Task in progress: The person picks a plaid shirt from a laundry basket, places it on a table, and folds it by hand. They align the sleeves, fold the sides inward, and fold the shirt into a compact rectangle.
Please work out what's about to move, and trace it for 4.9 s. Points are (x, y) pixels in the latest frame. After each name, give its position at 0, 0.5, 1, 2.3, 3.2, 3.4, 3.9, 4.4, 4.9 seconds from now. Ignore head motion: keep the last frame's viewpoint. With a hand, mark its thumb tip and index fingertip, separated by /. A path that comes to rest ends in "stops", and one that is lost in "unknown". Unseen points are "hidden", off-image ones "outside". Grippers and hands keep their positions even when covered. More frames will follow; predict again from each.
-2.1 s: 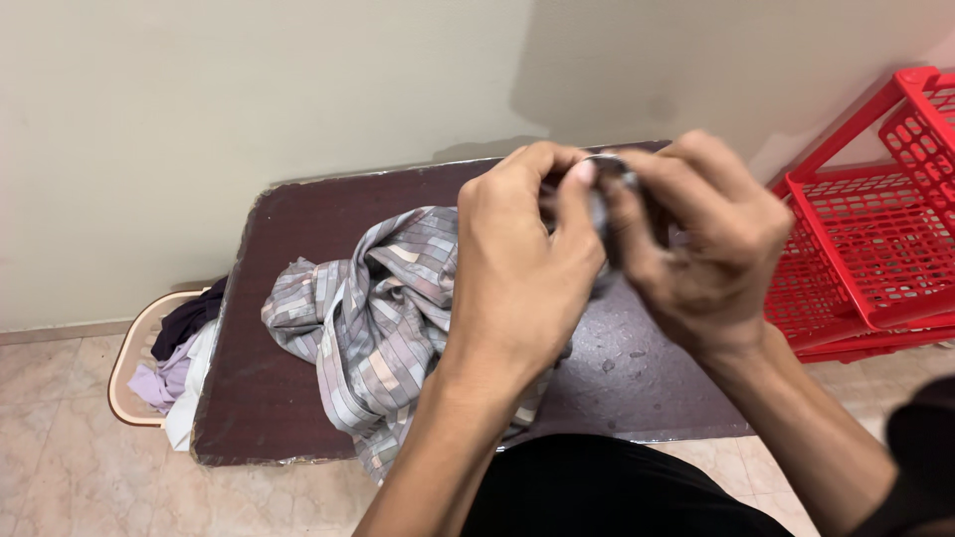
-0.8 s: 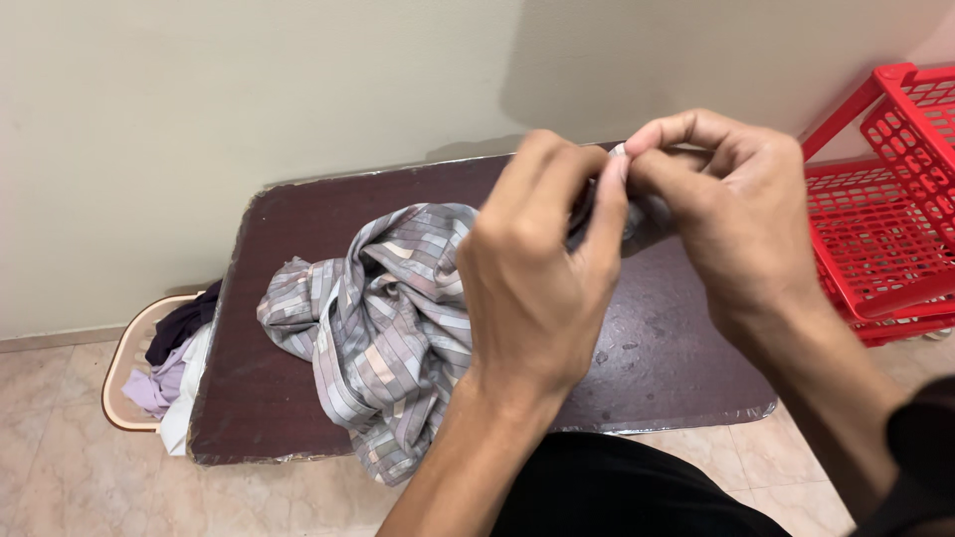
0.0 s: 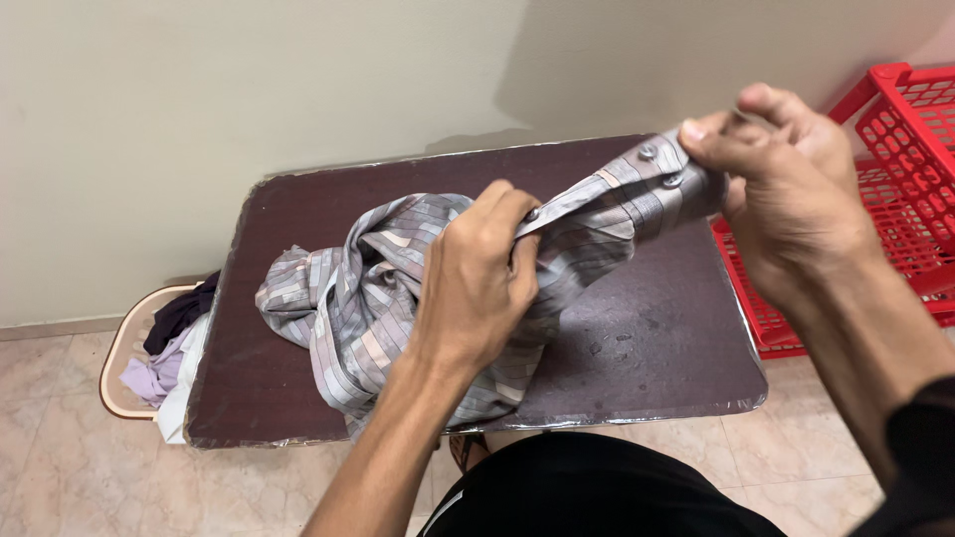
grey plaid shirt: (406, 298) (449, 311) (470, 282) (487, 277) (482, 257) (481, 231) (554, 268) (590, 430) outside
left hand: (538, 226)/(547, 217) (376, 294)/(316, 300) (419, 105)/(445, 88) (488, 131)/(530, 43) outside outside (423, 202)/(344, 46) (514, 417)/(488, 316) unknown
right hand: (696, 128)/(737, 85) (691, 202)/(686, 188) (488, 287)/(493, 204) (549, 172)/(523, 121) (551, 216)/(539, 153) (598, 164)/(584, 169) (733, 143)/(779, 73) outside outside

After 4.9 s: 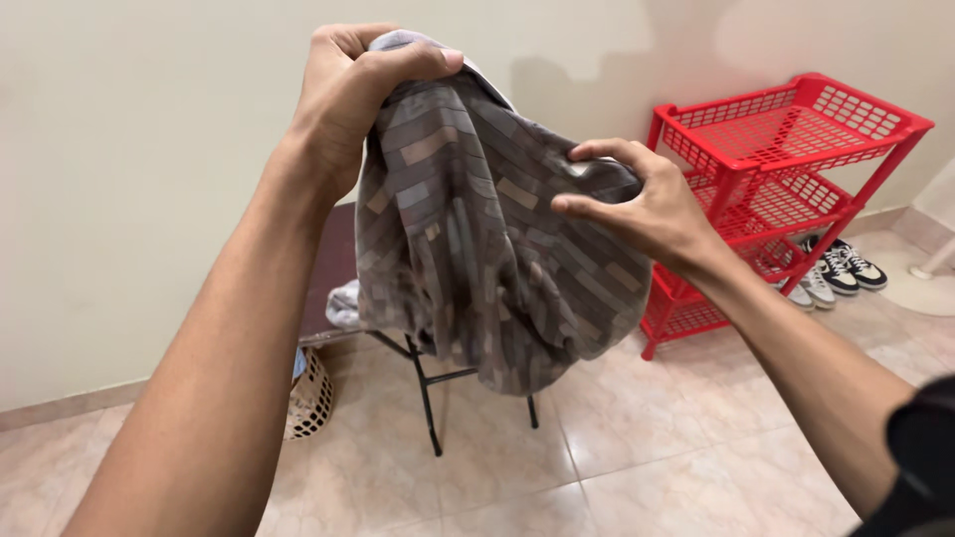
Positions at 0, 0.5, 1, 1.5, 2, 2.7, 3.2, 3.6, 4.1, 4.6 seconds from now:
grey plaid shirt: (492, 231) (508, 265) (540, 322) (511, 290) (522, 281) (540, 290) (502, 302) (494, 317) (494, 379) (515, 313)
left hand: (448, 67)/(444, 77) (446, 55)/(417, 83) (455, 62)/(435, 84) (438, 88)/(423, 95) (412, 241)/(417, 190) (380, 236)/(365, 281) (348, 152)/(361, 184) (346, 197)/(339, 213) (386, 297)/(373, 301) (407, 254)/(405, 273)
right hand: (568, 199)/(579, 167) (626, 161)/(617, 156) (578, 242)/(579, 217) (631, 172)/(616, 168) (659, 74)/(645, 112) (690, 8)/(666, 38) (689, 98)/(690, 119) (652, 171)/(646, 162) (650, 251)/(658, 250) (713, 155)/(674, 154)

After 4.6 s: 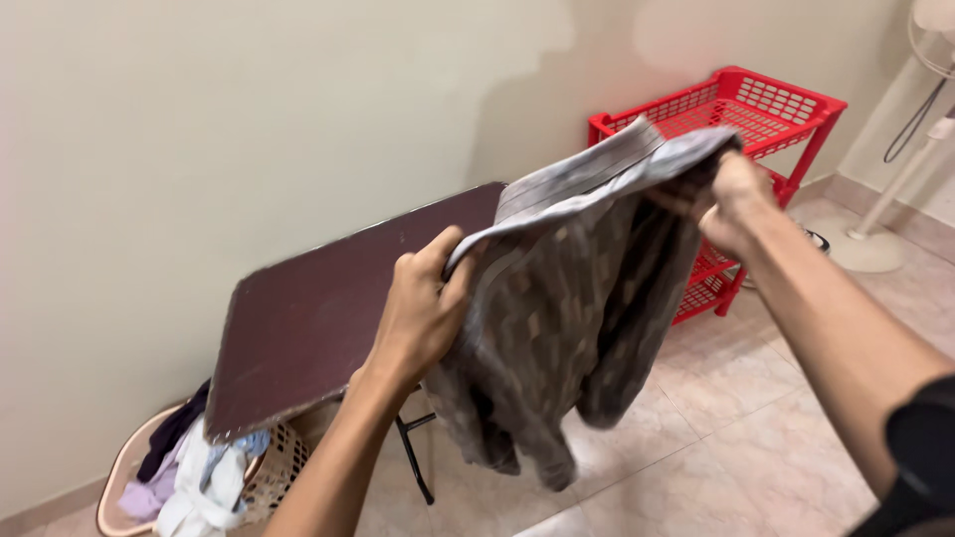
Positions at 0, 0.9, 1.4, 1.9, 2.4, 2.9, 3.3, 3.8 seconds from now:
grey plaid shirt: (560, 298) (464, 182) (499, 299) (461, 264) (469, 260) (456, 230) (461, 259) (459, 267)
left hand: (474, 245)/(470, 266) (286, 169)/(300, 184) (325, 325)/(336, 339) (366, 284)/(332, 284) (446, 236)/(424, 223) (420, 198)/(413, 191) (357, 268)/(343, 258) (325, 368)/(253, 412)
right hand: (708, 133)/(672, 137) (410, 21)/(395, 6) (392, 217)/(393, 205) (502, 207)/(508, 218) (566, 178)/(565, 194) (506, 81)/(500, 80) (553, 189)/(573, 178) (583, 212)/(604, 218)

